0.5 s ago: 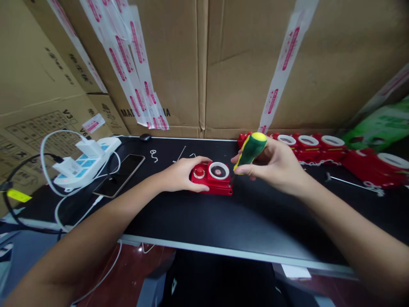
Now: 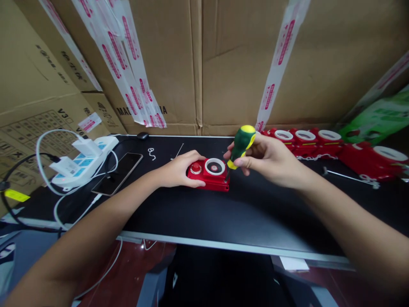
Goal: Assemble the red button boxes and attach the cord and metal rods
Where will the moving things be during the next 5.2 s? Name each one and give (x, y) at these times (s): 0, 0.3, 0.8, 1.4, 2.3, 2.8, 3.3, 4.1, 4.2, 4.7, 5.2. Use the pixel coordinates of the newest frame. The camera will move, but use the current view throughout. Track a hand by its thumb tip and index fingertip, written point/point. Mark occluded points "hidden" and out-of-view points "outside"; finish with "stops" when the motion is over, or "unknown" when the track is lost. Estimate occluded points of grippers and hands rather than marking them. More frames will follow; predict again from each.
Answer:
red button box: (209, 174) (208, 173) (209, 171) (219, 176) (228, 196) (217, 193) (209, 189) (210, 187) (210, 186) (217, 183) (219, 183)
green and yellow screwdriver: (239, 148) (238, 149) (235, 146) (250, 135) (224, 115) (210, 143) (211, 145) (213, 149) stops
small silver screw: hidden hidden hidden (194, 152) (194, 152) (194, 152) (193, 152) (211, 155) (213, 155) (229, 158) (223, 168)
left hand: (205, 186)/(208, 163) (205, 185)/(208, 163) (207, 182)/(207, 160) (204, 187)/(218, 168) (224, 210)/(224, 169) (209, 208)/(212, 183) (209, 210)/(214, 172) (209, 198)/(217, 180) (213, 198)/(216, 180) (221, 193)/(221, 175) (223, 193)/(221, 174)
right hand: (232, 164)/(231, 151) (225, 168)/(230, 149) (226, 162)/(227, 152) (239, 145)/(240, 137) (209, 120)/(216, 131) (208, 148)/(217, 148) (195, 148)/(198, 145) (210, 146)/(210, 148) (218, 149)/(220, 151) (230, 158)/(229, 158) (226, 168)/(227, 169)

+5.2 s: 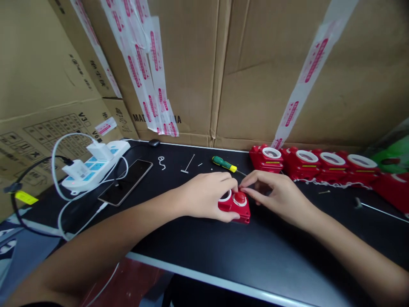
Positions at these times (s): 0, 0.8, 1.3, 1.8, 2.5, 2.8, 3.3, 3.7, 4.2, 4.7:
green and yellow screwdriver: (227, 165) (227, 165) (227, 165) (227, 165) (227, 166) (235, 165) (236, 182) (280, 150) (275, 163) (273, 163)
small silver screw: (240, 189) (241, 190) (245, 191) (240, 199) stops
left hand: (238, 218)/(236, 195) (240, 219)/(237, 196) (239, 219)/(236, 198) (229, 225)/(232, 201) stops
right hand: (243, 190)/(243, 190) (243, 191)/(245, 192) (244, 193)/(246, 193) (241, 201)/(242, 202) (245, 176)/(248, 175) (256, 164)/(255, 166) (248, 186)/(244, 185) (258, 168)/(258, 165) (253, 184)/(250, 175) (252, 185)/(247, 176)

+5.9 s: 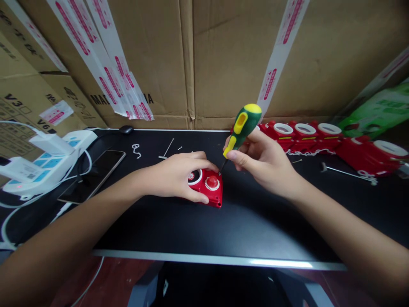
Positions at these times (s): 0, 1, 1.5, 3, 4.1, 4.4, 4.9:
green and yellow screwdriver: (240, 135) (245, 140) (245, 142) (245, 144) (241, 144) (245, 143) (245, 145)
left hand: (208, 203)/(219, 175) (211, 205)/(220, 176) (212, 204)/(221, 176) (216, 207)/(223, 177) (214, 208)/(223, 178) stops
right hand: (222, 159)/(232, 146) (243, 149)/(232, 135) (238, 158)/(230, 139) (236, 165)/(231, 146) (233, 160)/(228, 144) (230, 162)/(232, 143) (228, 168)/(231, 149)

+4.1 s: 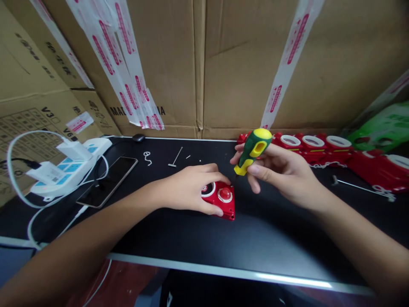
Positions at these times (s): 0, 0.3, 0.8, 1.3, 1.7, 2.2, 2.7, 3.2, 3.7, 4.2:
right hand: (243, 171)/(238, 155) (240, 173)/(241, 154) (238, 178)/(240, 160) (240, 176)/(247, 158) (238, 176)/(247, 158) (239, 175)/(240, 159) (240, 170)/(243, 156) (245, 168)/(242, 157) (239, 172)/(247, 155) (240, 167)/(237, 159)

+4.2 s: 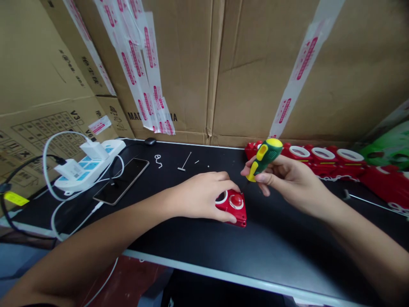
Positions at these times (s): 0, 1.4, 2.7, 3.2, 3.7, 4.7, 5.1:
red button box: (231, 206) (232, 206) (215, 197) stops
green and yellow screwdriver: (261, 162) (266, 166) (251, 169) (267, 160) (280, 153) (273, 160) (259, 160)
small silver screw: (197, 162) (197, 162) hidden hidden (216, 156) (222, 163) (214, 153)
left hand: (237, 224)/(241, 195) (238, 221)/(237, 196) (201, 163)/(204, 158) (198, 165)/(203, 162) (218, 161)/(216, 154) (220, 164)/(218, 157) (217, 157)/(212, 148)
right hand: (251, 174)/(247, 167) (255, 175)/(248, 160) (245, 172)/(251, 177) (261, 158)/(263, 162) (296, 143)/(281, 149) (274, 162)/(275, 152) (263, 164)/(265, 158)

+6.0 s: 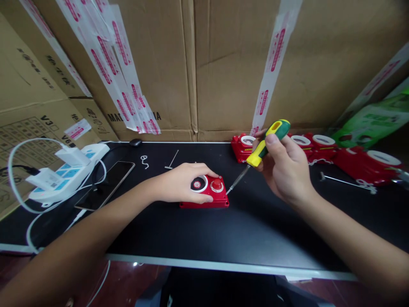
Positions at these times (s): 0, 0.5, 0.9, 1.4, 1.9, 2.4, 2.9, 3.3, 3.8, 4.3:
green and yellow screwdriver: (261, 151) (253, 160) (241, 169) (242, 168) (247, 165) (246, 164) (239, 165) (235, 164) (234, 160) (245, 165)
right hand: (266, 133)/(257, 134) (247, 161)/(242, 150) (230, 192)/(229, 170) (232, 197)/(229, 176) (233, 193)/(234, 174) (232, 190)/(224, 163) (237, 193)/(227, 178) (233, 189)/(223, 172) (232, 188)/(226, 169) (232, 194)/(227, 175)

